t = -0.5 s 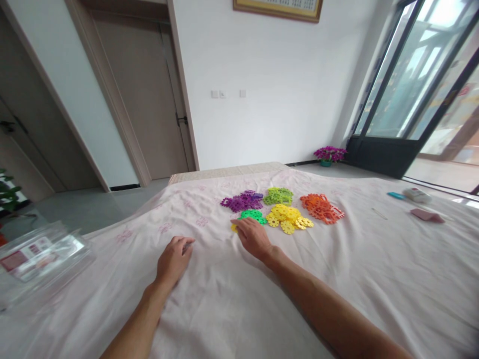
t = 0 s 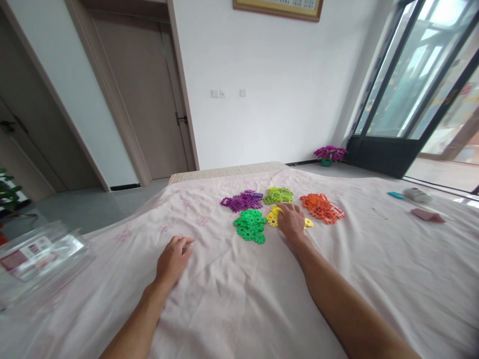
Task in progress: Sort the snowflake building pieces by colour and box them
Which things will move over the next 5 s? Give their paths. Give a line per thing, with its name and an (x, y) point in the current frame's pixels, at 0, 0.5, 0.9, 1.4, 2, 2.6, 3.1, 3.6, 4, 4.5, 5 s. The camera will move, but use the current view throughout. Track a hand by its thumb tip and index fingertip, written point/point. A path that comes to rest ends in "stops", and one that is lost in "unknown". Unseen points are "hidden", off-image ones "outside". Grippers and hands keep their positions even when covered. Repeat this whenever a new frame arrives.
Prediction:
right hand: (281, 211)/(277, 205) (271, 218)/(267, 216) (265, 221)/(260, 219) (265, 221)/(256, 212) (272, 212)/(270, 209) unknown

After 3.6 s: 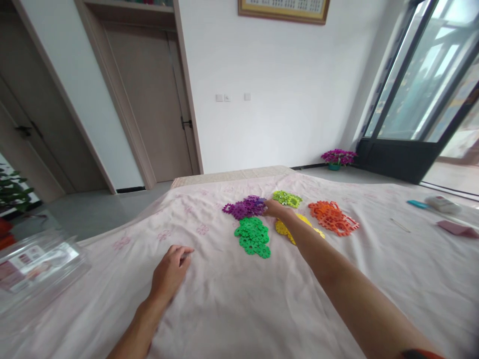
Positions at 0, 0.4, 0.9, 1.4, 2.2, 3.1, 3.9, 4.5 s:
left hand: (187, 256)/(192, 252) (187, 256)/(192, 252) (188, 255)/(193, 251) (187, 256)/(192, 252) (187, 256)/(192, 252) (187, 255)/(192, 252) (190, 293)/(196, 271) (119, 292)/(131, 268)
right hand: (263, 215)/(263, 209) (255, 210)/(255, 205) (237, 213)/(246, 202) unknown

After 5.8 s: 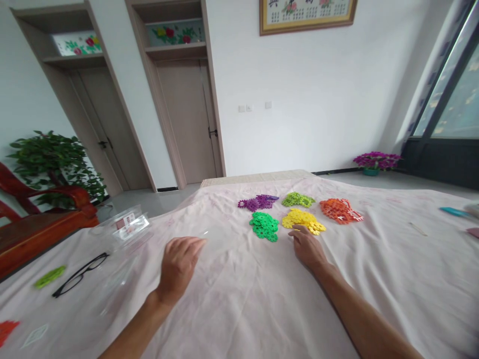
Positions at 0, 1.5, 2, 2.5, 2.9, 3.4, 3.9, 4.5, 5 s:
clear plastic box: (191, 251) (242, 253) (240, 245) (240, 243) (240, 246) (241, 246) (234, 248) (236, 252) (236, 252)
clear plastic lid: (191, 242) (242, 246) (240, 239) (239, 236) (239, 241) (240, 241) (233, 242) stops
left hand: (197, 249)/(205, 242) (227, 252)/(223, 231) (224, 246)/(218, 227) (228, 245)/(217, 224) (227, 243)/(215, 221) (214, 238)/(220, 229) (214, 233)/(211, 234) (219, 235)/(214, 226) (219, 233)/(216, 228)
right hand: (296, 237)/(287, 233) (270, 247)/(264, 226) (260, 237)/(252, 231) (267, 233)/(260, 225) (260, 242)/(249, 229) (261, 241)/(250, 228) (257, 245)/(249, 232) (253, 250)/(250, 249) (252, 249)/(251, 249)

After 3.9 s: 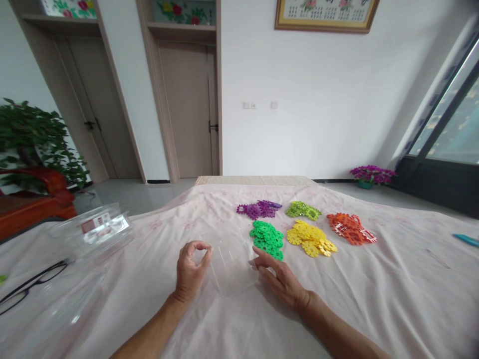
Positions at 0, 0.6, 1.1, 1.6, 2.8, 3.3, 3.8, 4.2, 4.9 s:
clear plastic box: (232, 267) (234, 272) (234, 272) (236, 270) (228, 266) (228, 264) (233, 260) (232, 260) (240, 273)
clear plastic lid: (232, 261) (234, 266) (234, 266) (234, 260) (174, 237) (173, 234) (175, 234) (175, 234) hidden
left hand: (209, 249)/(206, 248) (215, 251)/(210, 238) (216, 250)/(212, 242) (218, 249)/(215, 251) (170, 236)/(159, 233) (179, 238)/(160, 230) (211, 258)/(204, 229) (222, 263)/(216, 242) (237, 288)/(234, 256)
right hand: (262, 270)/(252, 251) (256, 274)/(252, 271) (255, 274)/(253, 273) (255, 266)/(258, 271) (257, 265)/(251, 261) (257, 265)/(252, 261) (263, 260)/(257, 258) (278, 250)/(281, 247) (276, 244)/(275, 242)

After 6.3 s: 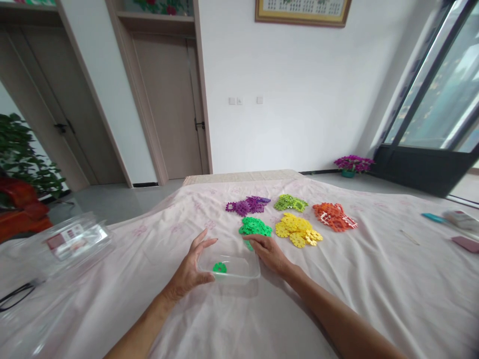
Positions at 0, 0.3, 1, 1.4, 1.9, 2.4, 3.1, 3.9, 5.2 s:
clear plastic box: (231, 266) (226, 260) (221, 252) stops
green snowflake piece: (220, 267) (217, 265) (211, 254) stops
small bunch of green snowflake pieces: hidden hidden hidden (263, 232) (257, 223) (224, 247) stops
left hand: (213, 277)/(216, 241) (215, 270)/(214, 245) (208, 258)/(206, 239) (206, 259)/(206, 238) (212, 260)/(209, 232) (211, 258)/(207, 233) (212, 259)/(210, 237) stops
right hand: (250, 240)/(242, 239) (248, 231)/(241, 234) (256, 233)/(259, 226) (257, 235)/(258, 229) (253, 226)/(255, 222) (253, 221)/(250, 220) (252, 228)/(250, 225) (261, 220)/(255, 220) (254, 228)/(250, 226)

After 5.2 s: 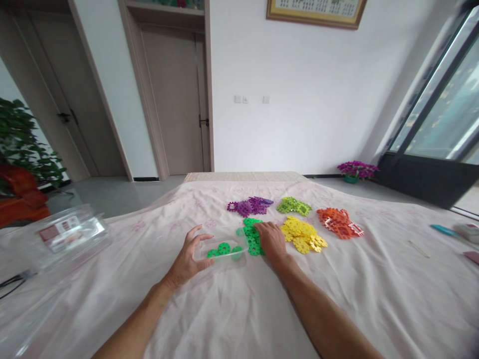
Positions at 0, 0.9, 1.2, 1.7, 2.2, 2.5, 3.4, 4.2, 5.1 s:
small bunch of green snowflake pieces: hidden (255, 230) (233, 246) (228, 247) hidden hidden hidden hidden hidden
green snowflake piece: hidden hidden hidden hidden hidden hidden (267, 236) (267, 237) (235, 244)
right hand: (256, 230)/(252, 228) (252, 227)/(245, 223) (244, 236)/(237, 231) (252, 236)/(251, 232) (261, 226)/(259, 224) (251, 230)/(247, 225) (264, 241)/(263, 234) (266, 244)/(264, 238) (242, 236)/(240, 232)

